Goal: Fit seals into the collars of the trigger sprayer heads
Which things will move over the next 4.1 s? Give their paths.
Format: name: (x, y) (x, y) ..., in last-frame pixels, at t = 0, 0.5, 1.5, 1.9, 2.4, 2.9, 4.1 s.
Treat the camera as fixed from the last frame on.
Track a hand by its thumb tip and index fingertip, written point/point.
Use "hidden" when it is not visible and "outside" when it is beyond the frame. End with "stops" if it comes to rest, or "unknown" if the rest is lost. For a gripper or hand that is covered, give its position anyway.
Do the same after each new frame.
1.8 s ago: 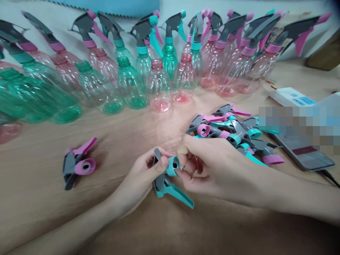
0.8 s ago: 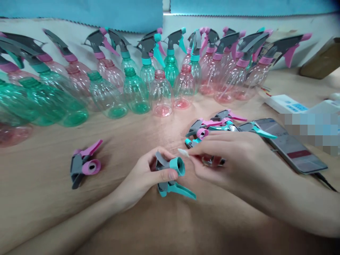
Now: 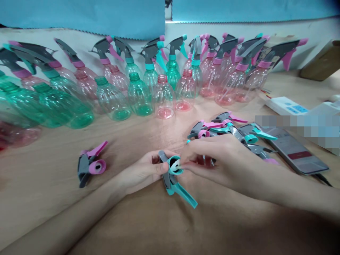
teal and grey trigger sprayer head: (173, 177) (172, 177) (172, 178) (172, 179) (172, 177) (173, 176) (200, 135)
white ring seal: (175, 166) (176, 164) (176, 166) (176, 167) (176, 165) (177, 165) (206, 134)
left hand: (170, 167)/(178, 160) (171, 168)/(179, 160) (174, 168)/(178, 162) (174, 168)/(178, 164) (174, 166)/(177, 163) (174, 168)/(178, 164) (220, 146)/(207, 124)

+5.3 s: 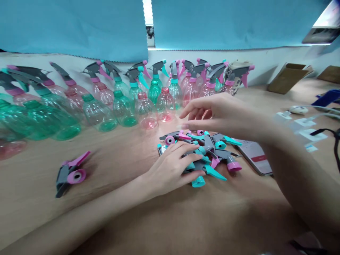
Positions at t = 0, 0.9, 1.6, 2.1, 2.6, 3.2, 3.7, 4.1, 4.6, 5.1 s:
teal and grey trigger sprayer head: (195, 156) (179, 166) (179, 166) (191, 161) (181, 162) hidden hidden hidden hidden hidden
pink and grey trigger sprayer head: (70, 174) (57, 185) (109, 185) (156, 174) (152, 170) (150, 170) (147, 173) (140, 168) (136, 163) (139, 163)
white ring seal: hidden hidden hidden (163, 176) (158, 170) (157, 170) (155, 173) (148, 169) (143, 164) (146, 165)
left hand: (204, 175)/(204, 162) (75, 190)/(78, 172) (121, 189)/(126, 179) (160, 181)/(162, 172) (156, 176)/(157, 168) (156, 177)/(157, 166) (154, 177)/(155, 166) (147, 173)/(151, 162) (144, 168)/(145, 159) (142, 169)/(147, 161)
right hand: (184, 125)/(183, 124) (157, 169)/(156, 159) (180, 158)/(182, 150) (185, 167)/(184, 157) (181, 171)/(180, 164) (191, 183)/(187, 181) (170, 174)/(169, 174) (159, 183)/(165, 188) (144, 173)/(146, 176) (147, 183)/(147, 168)

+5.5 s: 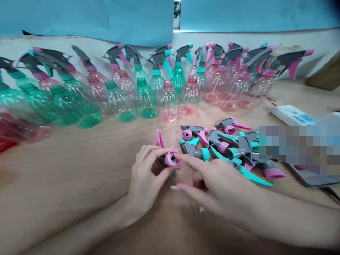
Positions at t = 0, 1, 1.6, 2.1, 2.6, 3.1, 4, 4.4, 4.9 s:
pink and grey trigger sprayer head: (168, 157) (171, 160) (173, 165) (174, 162) (176, 164) (179, 162) (181, 166) (180, 165) (176, 163)
white ring seal: (172, 158) (175, 162) (177, 169) (179, 169) hidden hidden hidden hidden (190, 166)
left hand: (171, 163)/(173, 154) (174, 165)/(175, 158) (178, 168)/(174, 162) (175, 167)/(181, 161) (177, 170)/(185, 162) (178, 173)/(187, 165) (185, 177)/(186, 172) (183, 176)/(186, 164) (181, 170)/(182, 157)
right hand: (181, 187)/(172, 159) (182, 174)/(177, 163) (181, 171)/(181, 158) (177, 168)/(172, 159) (178, 174)/(178, 162) (184, 178)/(181, 161) (183, 174)/(182, 167) (185, 174)/(181, 165) (191, 163)/(186, 149)

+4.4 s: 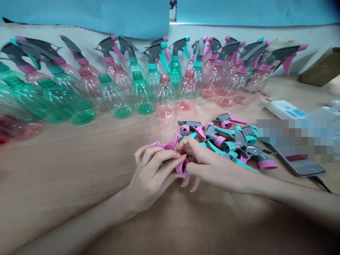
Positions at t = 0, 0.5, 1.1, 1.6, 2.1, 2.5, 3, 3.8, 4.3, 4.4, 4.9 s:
white ring seal: hidden (187, 159) (180, 160) (178, 159) (178, 160) (178, 160) (177, 158) (178, 162) stops
left hand: (180, 170)/(184, 158) (178, 164)/(179, 151) (179, 167)/(180, 151) (178, 165)/(180, 151) (177, 165)/(180, 151) (176, 165)/(179, 151) (177, 163)/(178, 150) (179, 168)/(179, 152) (177, 166)/(179, 150) (177, 167)/(178, 151) (176, 167)/(178, 154)
right hand: (182, 167)/(178, 159) (188, 157)/(183, 143) (191, 156)/(190, 158) (188, 157)/(186, 165) (190, 151)/(190, 153) (185, 141)/(179, 127) (189, 144)/(183, 139) (186, 160)/(180, 162) (188, 161)/(180, 160) (187, 162)/(179, 162) (186, 166)/(183, 172)

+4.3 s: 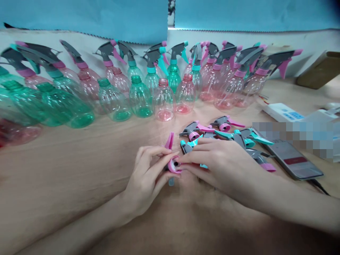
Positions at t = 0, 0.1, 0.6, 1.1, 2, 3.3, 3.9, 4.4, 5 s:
pink and grey trigger sprayer head: (172, 162) (172, 162) (170, 163) (170, 160) (182, 164) (221, 145) (206, 171) (192, 159) (192, 159)
teal and grey trigger sprayer head: hidden hidden hidden hidden hidden (204, 166) (172, 182) (160, 190) (137, 168)
white ring seal: (175, 165) (175, 166) (175, 166) (174, 165) (185, 168) hidden hidden hidden hidden
left hand: (176, 171)/(178, 154) (175, 171)/(177, 155) (174, 171)/(176, 158) (176, 171)/(177, 153) (186, 175)/(189, 160) (201, 172)/(208, 168) (172, 192)/(171, 164) (161, 174)/(172, 172) (146, 144)/(156, 149)
right hand: (186, 165)/(179, 165) (186, 166)/(178, 166) (185, 170)/(182, 177) (186, 165)/(181, 168) (202, 174)/(197, 171) (222, 165)/(214, 138) (219, 218)/(204, 161) (205, 194)/(195, 155) (227, 155)/(225, 134)

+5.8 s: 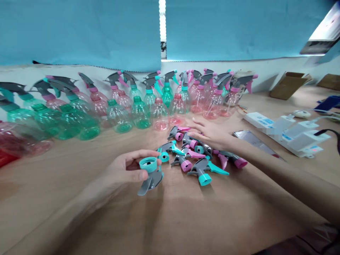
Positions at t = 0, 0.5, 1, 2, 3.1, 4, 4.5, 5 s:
teal and grey trigger sprayer head: (151, 174) (162, 184) (155, 183) (155, 182) (151, 180) (154, 182) stops
left hand: (151, 172)/(158, 157) (169, 197)/(171, 180) (164, 194)/(160, 179) (162, 192)/(161, 178) (161, 192)/(155, 177) (163, 192)/(157, 177) (165, 195)/(160, 185) (164, 194)/(159, 185)
right hand: (191, 137)/(186, 131) (174, 154)/(175, 148) unknown

